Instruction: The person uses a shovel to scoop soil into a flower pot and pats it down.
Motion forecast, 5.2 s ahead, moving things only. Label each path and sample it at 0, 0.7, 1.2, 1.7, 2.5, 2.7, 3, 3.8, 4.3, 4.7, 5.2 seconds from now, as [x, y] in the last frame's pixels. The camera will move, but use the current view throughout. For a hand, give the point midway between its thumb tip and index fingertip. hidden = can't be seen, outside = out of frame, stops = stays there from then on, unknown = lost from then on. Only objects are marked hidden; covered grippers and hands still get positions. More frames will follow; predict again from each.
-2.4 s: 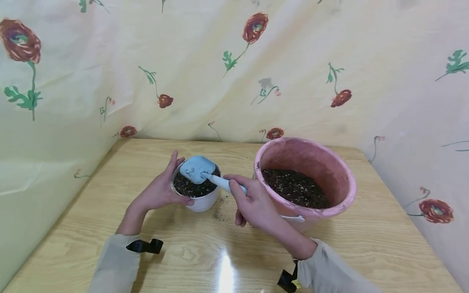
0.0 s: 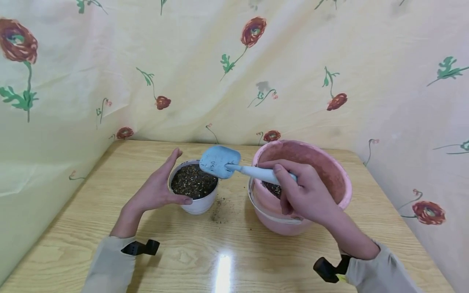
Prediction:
light blue garden shovel: [240, 168] [265, 167] [279, 165] [288, 163] [302, 167] [304, 164] [303, 166] [297, 176] [296, 177] stops
right hand: [274, 168] [301, 164] [313, 165] [321, 164] [335, 160] [337, 157] [337, 157] [321, 166] [319, 168] [317, 172] [315, 176]

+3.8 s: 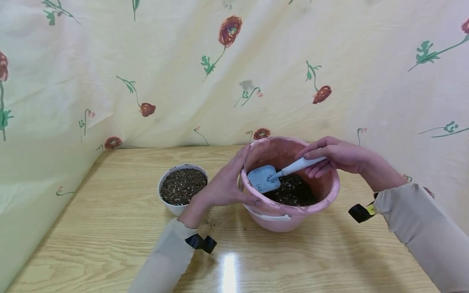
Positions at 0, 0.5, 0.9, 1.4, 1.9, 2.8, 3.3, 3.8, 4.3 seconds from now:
right hand: [308, 160] [306, 162] [305, 167] [303, 171] [303, 173] [301, 166] [302, 164] [298, 162] [306, 165]

